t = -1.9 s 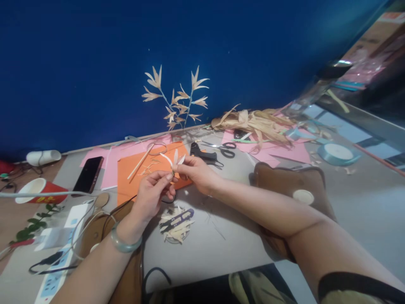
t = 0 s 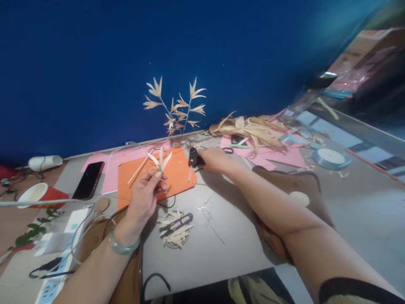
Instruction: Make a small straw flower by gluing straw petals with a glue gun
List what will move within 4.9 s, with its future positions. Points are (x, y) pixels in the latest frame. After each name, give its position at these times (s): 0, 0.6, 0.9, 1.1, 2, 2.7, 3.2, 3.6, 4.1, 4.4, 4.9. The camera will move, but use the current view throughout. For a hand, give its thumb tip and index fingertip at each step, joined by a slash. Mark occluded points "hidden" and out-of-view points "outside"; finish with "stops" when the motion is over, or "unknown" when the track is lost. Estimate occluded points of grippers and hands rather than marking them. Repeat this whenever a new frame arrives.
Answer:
black hot glue gun: (197, 159) (192, 145) (180, 158) (178, 160) (178, 160) (178, 159) (179, 158) (179, 157) (177, 160) (177, 160) (186, 152)
right hand: (202, 163)/(201, 156) (197, 157)/(196, 158) (187, 170)/(195, 177) (183, 171)/(190, 178) (184, 170)/(196, 181) (184, 169)/(196, 181) (184, 168)/(197, 179) (184, 168)/(197, 179) (183, 169)/(196, 180) (183, 169)/(196, 180) (191, 162)/(192, 163)

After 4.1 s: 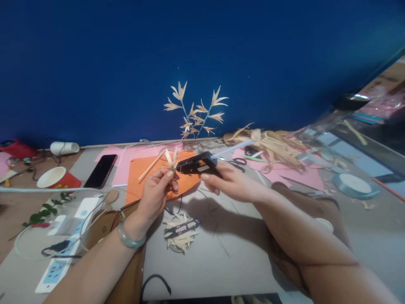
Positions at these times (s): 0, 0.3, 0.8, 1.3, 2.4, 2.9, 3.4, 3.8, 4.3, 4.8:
black hot glue gun: (197, 164) (197, 164) (206, 157) (211, 164) (220, 167) stops
right hand: (201, 174)/(211, 187) (201, 174)/(211, 186) (209, 167)/(209, 169) (220, 170)/(216, 163) (187, 186)/(175, 173) (189, 189)/(175, 172) (188, 190)/(175, 173) (188, 191)/(175, 172) stops

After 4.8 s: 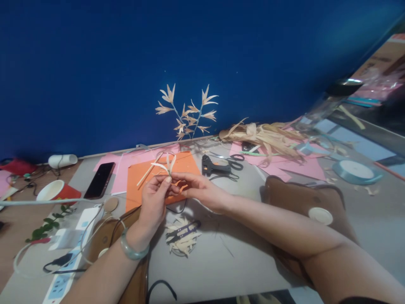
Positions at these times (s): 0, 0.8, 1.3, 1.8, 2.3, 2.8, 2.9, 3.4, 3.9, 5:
left hand: (171, 177)/(171, 179) (171, 176)/(171, 177) (172, 176)/(171, 177) (172, 176)/(171, 178) (172, 176)/(172, 178) (177, 180)/(175, 181) (178, 180)/(175, 181) (179, 181)/(177, 182) (177, 181)/(174, 182) (177, 180)/(173, 191)
right hand: (181, 196)/(168, 176) (183, 196)/(168, 176) (181, 196)/(168, 175) (186, 198)/(168, 176) (183, 191)/(173, 174) (176, 188)/(181, 181) (176, 187)/(181, 183) (177, 186)/(180, 187) (177, 188)/(180, 190) (179, 189)/(180, 190)

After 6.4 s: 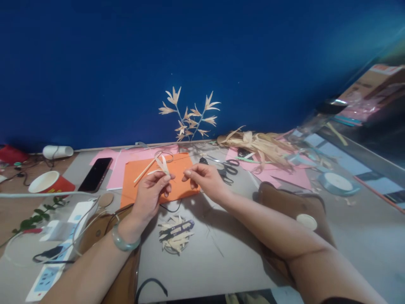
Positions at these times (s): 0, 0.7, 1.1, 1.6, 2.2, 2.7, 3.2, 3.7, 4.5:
small straw flower: (164, 167) (166, 167) (167, 168) (167, 168) (170, 171) (179, 177) (186, 176) (178, 172) (169, 168)
left hand: (171, 176)/(168, 177) (172, 177)/(169, 180) (173, 177)/(170, 180) (174, 178)/(170, 180) (175, 180)/(171, 182) (183, 186)/(179, 188) (186, 191)/(185, 193) (179, 184)/(179, 187) (172, 177)/(171, 179)
right hand: (184, 171)/(186, 177) (190, 166)/(194, 169) (195, 159)/(195, 167) (191, 166)/(193, 171) (198, 157)/(199, 175) (181, 185)/(182, 180) (182, 182)/(184, 184) (184, 171)/(183, 179) (176, 217)/(173, 216)

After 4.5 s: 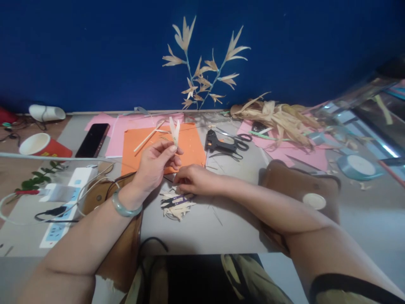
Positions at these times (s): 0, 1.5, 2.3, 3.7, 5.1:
small straw flower: (175, 135) (174, 135) (181, 144) (183, 143) (170, 131)
single straw petal: hidden (197, 132) (198, 136) (193, 138) (176, 128)
left hand: (178, 146)/(176, 149) (181, 150)/(178, 150) (190, 153)/(181, 156) (190, 154)/(184, 157) (172, 139)/(173, 149)
right hand: (179, 188)/(176, 187) (195, 143)/(200, 138) (193, 145)/(195, 153) (190, 146)/(192, 157) outside

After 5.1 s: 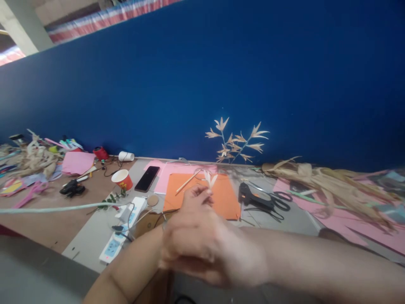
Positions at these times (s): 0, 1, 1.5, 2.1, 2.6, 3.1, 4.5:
black hot glue gun: (254, 199) (252, 198) (251, 197) (251, 179) (238, 195) stops
right hand: (168, 259)/(170, 268) (240, 194)/(236, 189) (259, 203)/(255, 199) (253, 192)/(249, 201) (242, 206)/(242, 212) (239, 205)/(239, 211) (238, 205)/(237, 208)

